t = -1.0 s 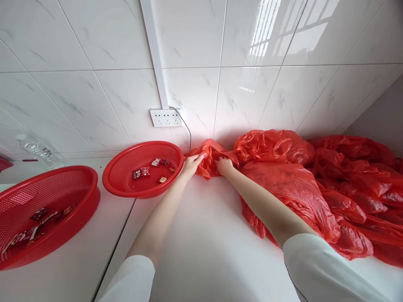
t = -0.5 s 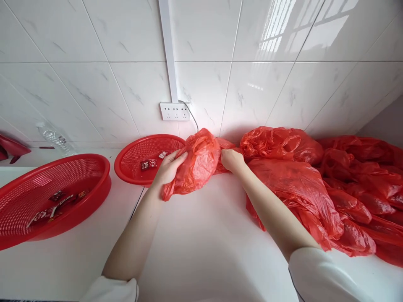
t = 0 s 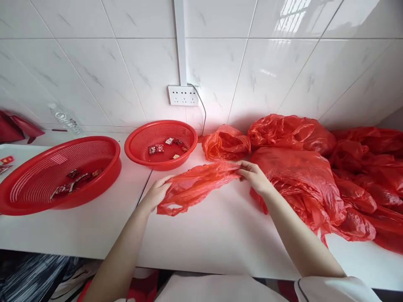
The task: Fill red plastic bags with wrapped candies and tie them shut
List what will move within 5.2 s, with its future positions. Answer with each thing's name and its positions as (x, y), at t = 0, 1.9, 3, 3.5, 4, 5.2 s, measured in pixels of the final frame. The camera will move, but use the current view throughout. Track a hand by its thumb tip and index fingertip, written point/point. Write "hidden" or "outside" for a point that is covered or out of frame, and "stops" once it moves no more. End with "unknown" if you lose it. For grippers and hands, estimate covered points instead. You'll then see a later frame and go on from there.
red plastic bag: (196, 184) (190, 195) (194, 199) (192, 196) stops
red plastic colander basket: (161, 144) (161, 144) (161, 144) (161, 144) (161, 141) (175, 135)
red candy packet with white dots: (160, 148) (160, 148) (160, 148) (160, 148) (154, 140) (198, 157)
dark red wrapped candy: (152, 150) (152, 150) (152, 150) (152, 150) (146, 141) (177, 167)
small gold and white wrapped candy: (176, 157) (176, 157) (176, 157) (176, 157) (174, 157) (192, 167)
white and red wrapped candy: (169, 141) (169, 141) (169, 141) (169, 141) (165, 131) hidden
small red and orange wrapped candy: (184, 148) (184, 148) (184, 148) (184, 148) (182, 145) (188, 161)
left hand: (178, 180)/(182, 174) (195, 204)/(200, 191) (180, 207)/(190, 184) (174, 179)/(176, 180) (163, 170)/(161, 171) (171, 173)/(173, 171)
right hand: (234, 171)/(230, 170) (204, 207)/(198, 207) (218, 209)/(204, 181) (212, 205)/(202, 183) (196, 179)/(190, 176) (196, 156)/(192, 156)

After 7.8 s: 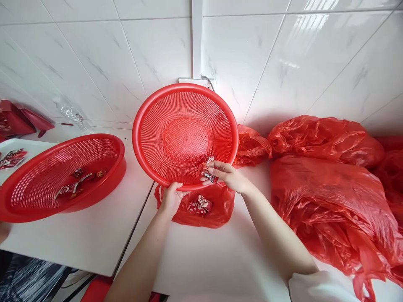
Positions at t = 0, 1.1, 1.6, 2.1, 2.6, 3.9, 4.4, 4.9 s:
red plastic colander basket: (185, 137) (186, 129) (185, 131) (201, 134) (173, 128) (185, 133) (166, 132) (207, 93)
white and red wrapped candy: (210, 163) (214, 160) (209, 177) (207, 187) (205, 196) stops
small red and orange wrapped candy: hidden (199, 165) (199, 165) (205, 172) (204, 178) hidden hidden hidden
small dark red wrapped candy: hidden hidden (205, 159) (214, 164) (200, 158) (204, 179) hidden hidden
left hand: (183, 183)/(183, 181) (182, 184)/(181, 183) (182, 184)/(180, 183) (189, 187)/(189, 183) (176, 181)/(177, 177) (185, 184)/(184, 180) (174, 180)/(174, 179) (131, 177)/(100, 171)
right hand: (209, 169)/(204, 170) (219, 157)/(214, 156) (209, 177)/(205, 176) (201, 191)/(197, 173) (207, 172)/(205, 172) (203, 185)/(198, 180) (211, 179)/(202, 162) (235, 158)/(245, 148)

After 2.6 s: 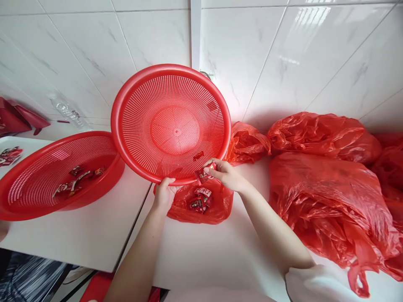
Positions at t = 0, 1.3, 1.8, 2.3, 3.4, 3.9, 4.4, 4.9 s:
red plastic colander basket: (171, 125) (183, 129) (164, 128) (206, 88) (57, 206) (12, 236) (58, 184) (58, 184)
red plastic colander basket: (60, 174) (60, 174) (60, 174) (52, 178) hidden (171, 146) (173, 143) (173, 143)
small dark red wrapped candy: (198, 155) (203, 176) hidden hidden hidden hidden hidden hidden
left hand: (175, 178)/(175, 174) (183, 181)/(183, 177) (173, 177)/(173, 177) (130, 174)/(98, 168) unknown
right hand: (206, 169)/(203, 169) (202, 182)/(197, 177) (210, 176)/(201, 159) (234, 154)/(244, 144) (187, 203)/(191, 184) (86, 237)/(100, 208) (119, 237)/(113, 217) (232, 200)/(229, 198)

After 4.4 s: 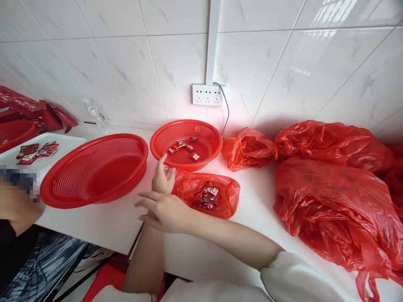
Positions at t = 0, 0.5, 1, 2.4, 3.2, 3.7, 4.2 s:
red plastic bag: (207, 195) (205, 196) (230, 183) (225, 187) (226, 187) (229, 179) (238, 188)
right hand: (143, 215)/(138, 199) (239, 198)/(236, 196) (295, 144)/(292, 141) (230, 164)/(222, 153) (238, 175)/(237, 178) (317, 161)/(291, 178) (261, 165)/(259, 165)

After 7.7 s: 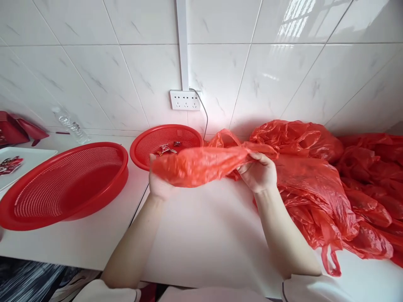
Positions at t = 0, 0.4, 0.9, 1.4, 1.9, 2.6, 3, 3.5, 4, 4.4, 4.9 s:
red plastic bag: (201, 165) (204, 207) (211, 229) (207, 204) (201, 202) (197, 202) stops
red plastic colander basket: (166, 145) (166, 145) (166, 145) (166, 145) (166, 145) (166, 145) (166, 145) (168, 145) (176, 136) (190, 137) (179, 133)
dark candy packet with white label: hidden hidden hidden hidden hidden hidden hidden hidden hidden (195, 170) (203, 184)
brown and gold wrapped candy: (179, 159) (179, 159) (179, 159) (179, 159) (179, 159) (179, 159) (179, 159) (181, 156) (183, 161) (185, 165) (188, 171)
red candy packet with white ends: hidden hidden hidden hidden hidden hidden hidden (164, 140) (168, 161) (179, 164) (174, 163)
left hand: (155, 155)/(183, 158) (185, 200)/(179, 202) unknown
right hand: (255, 149)/(245, 151) (228, 173)/(228, 191) (235, 203)/(240, 203) (214, 191)/(218, 202) (215, 207)/(215, 209) (217, 211)/(205, 183) (217, 205)/(208, 187) (200, 203)/(199, 200) (196, 169)/(193, 164) (195, 176)/(188, 172) (207, 182)/(201, 183)

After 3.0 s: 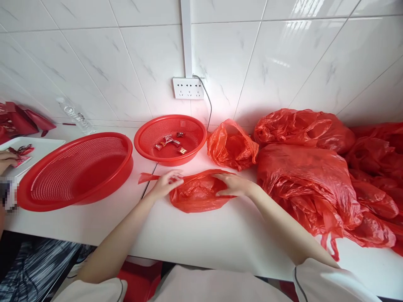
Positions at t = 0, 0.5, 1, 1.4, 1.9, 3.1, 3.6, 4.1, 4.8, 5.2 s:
red plastic colander basket: (171, 140) (170, 134) (176, 120) (188, 120) (179, 118) (183, 119) (188, 118) (173, 115) (187, 119) (182, 116)
dark candy packet with white label: hidden hidden hidden (197, 160) (206, 173) (205, 191) stops
brown and gold wrapped candy: (183, 150) (183, 145) (185, 150) (187, 154) (190, 160) (182, 160) (188, 163) (200, 178) (205, 180) (205, 180)
red candy packet with white ends: hidden (167, 129) (171, 149) (181, 152) (176, 152) (178, 153) (182, 154) (174, 154) (196, 157) (204, 154)
left hand: (182, 179)/(181, 171) (171, 162)/(173, 157) (182, 170)/(188, 165) (187, 173)/(190, 167) (181, 171)/(186, 166) (184, 172)/(188, 165) (186, 173)/(189, 164) (179, 170)/(181, 161) (187, 172)/(190, 162) (182, 171)/(188, 161)
right hand: (218, 193)/(210, 176) (202, 191)/(201, 188) (198, 158)/(195, 153) (197, 165)/(190, 161) (209, 171)/(203, 171) (201, 162)/(196, 165) (194, 166)/(187, 163) (202, 170)/(201, 174) (199, 152)/(193, 156) (205, 152)/(199, 154)

